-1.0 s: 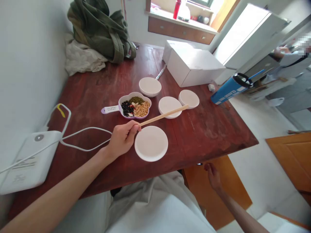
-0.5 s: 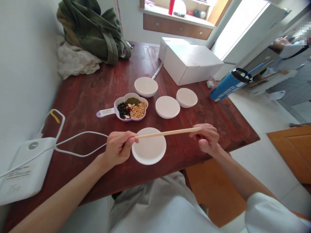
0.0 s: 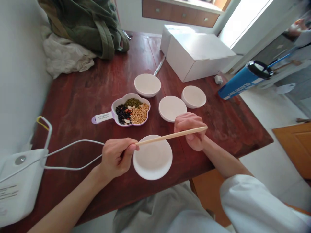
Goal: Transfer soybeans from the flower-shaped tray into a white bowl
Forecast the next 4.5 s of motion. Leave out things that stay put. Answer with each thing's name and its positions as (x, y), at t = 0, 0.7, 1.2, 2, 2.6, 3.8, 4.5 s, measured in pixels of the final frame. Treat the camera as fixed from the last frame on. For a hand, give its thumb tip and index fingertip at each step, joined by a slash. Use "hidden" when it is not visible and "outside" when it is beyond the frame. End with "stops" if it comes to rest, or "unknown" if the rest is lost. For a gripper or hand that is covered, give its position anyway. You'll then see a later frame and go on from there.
pair of wooden chopsticks: (171, 136) (165, 135) (164, 133) (169, 127) (170, 131) (167, 123) (175, 113)
purple flower-shaped tray of beans: (131, 111) (131, 111) (131, 111) (131, 111) (131, 111) (134, 122) (141, 130)
left hand: (134, 144)/(139, 151) (134, 145)/(137, 154) (132, 145)/(139, 145) (116, 122)/(126, 140) (99, 113)/(101, 130) (97, 114)/(99, 135) (98, 123)/(98, 144)
right hand: (188, 139)/(178, 138) (186, 124)/(180, 136) (189, 124)/(171, 124) (189, 115)/(173, 123) (187, 118)/(174, 130) (191, 116)/(169, 123) (173, 123)/(173, 124)

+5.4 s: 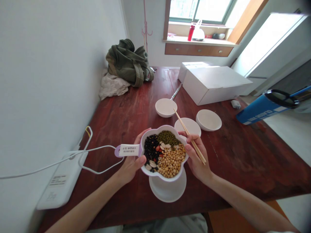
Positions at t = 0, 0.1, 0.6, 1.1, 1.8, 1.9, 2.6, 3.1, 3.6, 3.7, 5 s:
pair of wooden chopsticks: (190, 136) (190, 136) (187, 138) (199, 129) (195, 162) (187, 167) (202, 171) (198, 190) (211, 158) (208, 150) (200, 152)
purple flower-shaped tray of beans: (164, 153) (164, 151) (162, 152) (160, 151) (155, 143) (156, 144) (158, 146) (159, 146) stops
left hand: (144, 155)/(150, 135) (141, 155)/(151, 135) (150, 173)/(156, 137) (148, 156)/(150, 137) (143, 145)/(151, 134) (142, 145)/(152, 136) (145, 145)/(152, 136) (147, 145)/(152, 134) (147, 145)/(151, 132) (147, 145)/(150, 132) (150, 149)/(152, 134)
right hand: (185, 145)/(188, 144) (185, 145)/(187, 144) (183, 147)/(185, 144) (233, 136)/(204, 129) (208, 164)/(191, 156) (189, 165)/(183, 158) (198, 183)/(194, 178) (171, 208)/(186, 191) (222, 147)/(208, 172) (228, 125)/(211, 152) (224, 136)/(203, 154)

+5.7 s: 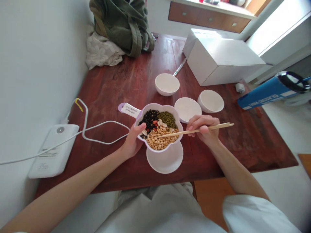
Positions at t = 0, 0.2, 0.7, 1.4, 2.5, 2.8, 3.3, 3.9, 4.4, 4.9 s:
left hand: (148, 122)/(155, 112) (149, 122)/(154, 111) (147, 122)/(152, 114) (147, 119)/(154, 119) (147, 120)/(155, 119) (147, 120)/(156, 118) (147, 121)/(157, 118) (147, 121)/(157, 115) (147, 121)/(156, 115) (148, 122)/(156, 113)

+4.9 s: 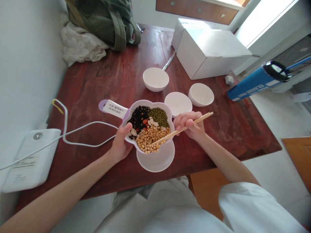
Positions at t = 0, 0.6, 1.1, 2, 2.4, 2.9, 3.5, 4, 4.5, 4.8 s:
left hand: (133, 121)/(143, 111) (133, 121)/(144, 112) (132, 122)/(145, 115) (132, 122)/(145, 118) (133, 121)/(143, 113) (134, 121)/(144, 113) (134, 120)/(144, 112) (134, 121)/(142, 121) stops
right hand: (188, 123)/(178, 131) (189, 124)/(178, 132) (196, 116)/(183, 127) (189, 129)/(178, 134) (189, 126)/(178, 133) (189, 122)/(178, 132) (193, 120)/(181, 131) (195, 119)/(182, 131) (194, 119)/(181, 130) (190, 125)/(178, 131)

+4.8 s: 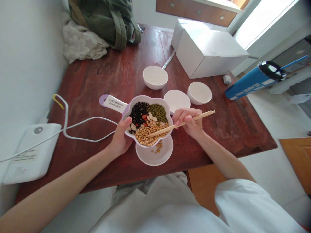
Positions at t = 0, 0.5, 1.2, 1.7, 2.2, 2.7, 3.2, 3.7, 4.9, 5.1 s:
pair of wooden chopsticks: (181, 124) (183, 125) (182, 125) (180, 126) (179, 124) (181, 119) (181, 119) (180, 122) (204, 119) (195, 120)
left hand: (133, 115)/(141, 116) (132, 115)/(145, 112) (134, 115)/(143, 110) (133, 115)/(143, 111) (132, 114)/(144, 109) (128, 112)/(141, 110) (128, 112)/(139, 111) (128, 113)/(140, 114) (129, 112)/(142, 108) (129, 113)/(142, 110)
right hand: (187, 119)/(176, 126) (186, 122)/(177, 128) (187, 118)/(177, 127) (188, 116)/(177, 127) (192, 111)/(180, 125) (196, 105)/(183, 119) (196, 106)/(183, 119) (191, 112)/(179, 122) (206, 119)/(193, 125) (193, 119)/(183, 128)

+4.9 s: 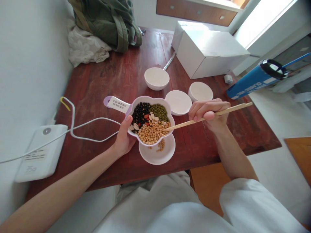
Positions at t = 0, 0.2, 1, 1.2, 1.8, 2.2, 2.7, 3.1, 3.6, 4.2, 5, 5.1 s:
pair of wooden chopsticks: (205, 118) (196, 119) (187, 123) (185, 123) (184, 123) (185, 123) (184, 123) (181, 124) (182, 123) (184, 123) (180, 124) (181, 125)
right hand: (207, 117)/(195, 124) (194, 118)/(185, 127) (188, 117)/(179, 127) (187, 119)/(178, 128) (189, 114)/(180, 125) (189, 117)/(179, 126) (189, 115)/(179, 126) (190, 114)/(180, 126) (193, 111)/(183, 124) (189, 116)/(180, 127) (192, 112)/(182, 125) (194, 111)/(183, 125)

